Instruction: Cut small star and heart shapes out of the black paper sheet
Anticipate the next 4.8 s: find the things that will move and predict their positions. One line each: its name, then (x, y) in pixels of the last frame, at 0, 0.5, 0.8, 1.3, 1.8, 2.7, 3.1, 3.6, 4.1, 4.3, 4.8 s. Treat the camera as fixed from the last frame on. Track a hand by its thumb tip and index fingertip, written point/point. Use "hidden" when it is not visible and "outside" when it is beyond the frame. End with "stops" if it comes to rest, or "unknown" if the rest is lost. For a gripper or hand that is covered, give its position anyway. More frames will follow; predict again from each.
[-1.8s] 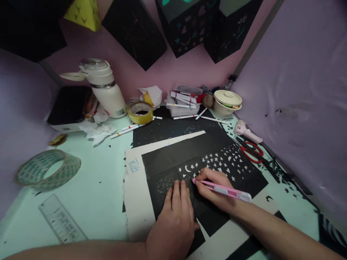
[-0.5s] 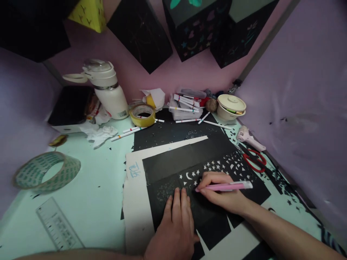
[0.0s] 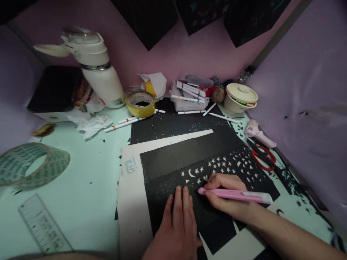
pink craft knife: (234, 194) (232, 194) (233, 194) (233, 193) (232, 194) (233, 195) (237, 187) (228, 181) (227, 183) stops
right hand: (205, 191)/(210, 197) (204, 191)/(207, 197) (204, 190)/(209, 198) (205, 190)/(211, 198) (204, 190)/(209, 198) (205, 191)/(210, 198) (209, 182)/(208, 187) (204, 181)/(203, 183) (204, 182)/(204, 187) (205, 184)/(205, 189) (206, 184)/(207, 190)

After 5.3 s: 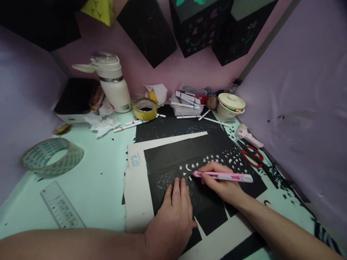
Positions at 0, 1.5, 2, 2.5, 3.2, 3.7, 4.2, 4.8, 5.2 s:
pink craft knife: (222, 176) (257, 151) (219, 166) (221, 167) (220, 173) stops
left hand: (196, 219)/(189, 188) (198, 220)/(189, 189) (199, 220)/(194, 186) (205, 225)/(207, 201) (205, 227)/(204, 204) stops
right hand: (202, 173)/(198, 174) (235, 139)/(234, 134) (201, 163)/(195, 160) (203, 162)/(196, 163) (204, 177)/(205, 179) stops

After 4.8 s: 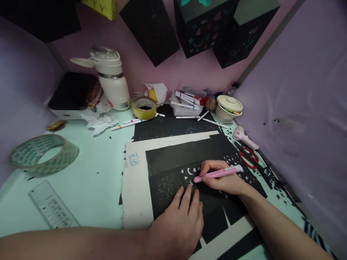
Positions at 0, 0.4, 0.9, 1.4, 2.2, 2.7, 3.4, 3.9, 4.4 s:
pink craft knife: (218, 173) (218, 172) (222, 183) (223, 186) (222, 185) (225, 187) (226, 170) (230, 190) (222, 202)
left hand: (204, 229)/(202, 203) (203, 228)/(202, 203) (203, 232)/(202, 203) (203, 231)/(202, 202) (204, 231)/(203, 202) (206, 250)/(209, 229) outside/(213, 256) (203, 224)/(201, 200) (202, 222)/(197, 198)
right hand: (203, 179)/(203, 180) (202, 177)/(204, 179) (203, 178)/(199, 181) (203, 179)/(203, 188) (204, 177)/(204, 185) (207, 177)/(200, 169) (217, 164)/(211, 156) (211, 180)/(206, 179) (207, 193)/(204, 193)

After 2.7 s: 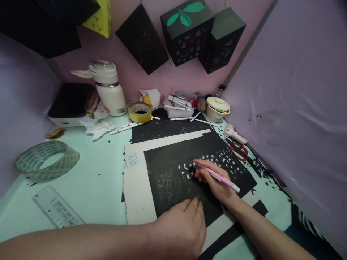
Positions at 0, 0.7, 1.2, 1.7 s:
pink craft knife: (217, 176) (216, 160) (221, 178) (215, 189)
left hand: (204, 233)/(206, 216) (208, 255)/(211, 239) (200, 212)/(197, 191) (200, 210)/(194, 190)
right hand: (201, 170)/(195, 163) (208, 156)/(202, 150) (205, 171)/(200, 171) (202, 184)/(199, 184)

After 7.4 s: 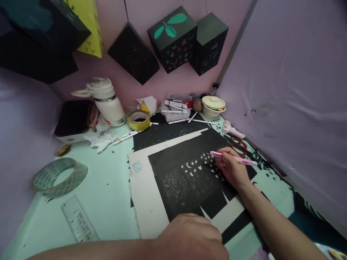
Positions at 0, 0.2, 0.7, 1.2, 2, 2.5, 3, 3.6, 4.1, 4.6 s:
pink craft knife: (233, 158) (234, 158) (212, 165) (213, 181) (213, 179) (212, 177) stops
left hand: outside (205, 217)/(204, 208) (201, 214)/(194, 188) (202, 211)/(193, 187) stops
right hand: (221, 153)/(220, 154) (223, 150)/(217, 151) (198, 168)/(194, 161) (194, 178)/(199, 180) (193, 176)/(198, 179) stops

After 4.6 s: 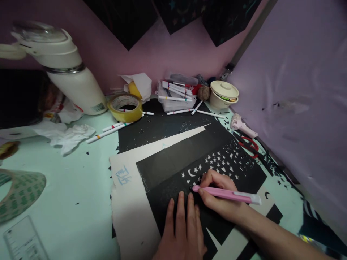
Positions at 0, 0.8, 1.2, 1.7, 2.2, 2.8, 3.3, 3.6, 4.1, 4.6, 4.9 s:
pink craft knife: (226, 194) (227, 195) (228, 193) (239, 187) (209, 163) (209, 170) (208, 177) (209, 177) (206, 184) (208, 182) (210, 182)
black paper sheet with star cutouts: (199, 175) (199, 175) (199, 175) (195, 167) (189, 153) (186, 155) stops
left hand: (207, 236)/(199, 206) (207, 235)/(198, 206) (208, 236)/(198, 206) (203, 229)/(193, 199) (196, 205)/(186, 179) stops
right hand: (199, 188)/(207, 194) (199, 188)/(207, 194) (201, 186)/(209, 193) (210, 176)/(209, 181) (186, 163)/(188, 164) (188, 165)/(189, 169) (185, 170)/(187, 172) (186, 170)/(186, 170) (185, 171)/(185, 172) (186, 171)/(188, 174) (187, 171)/(190, 175)

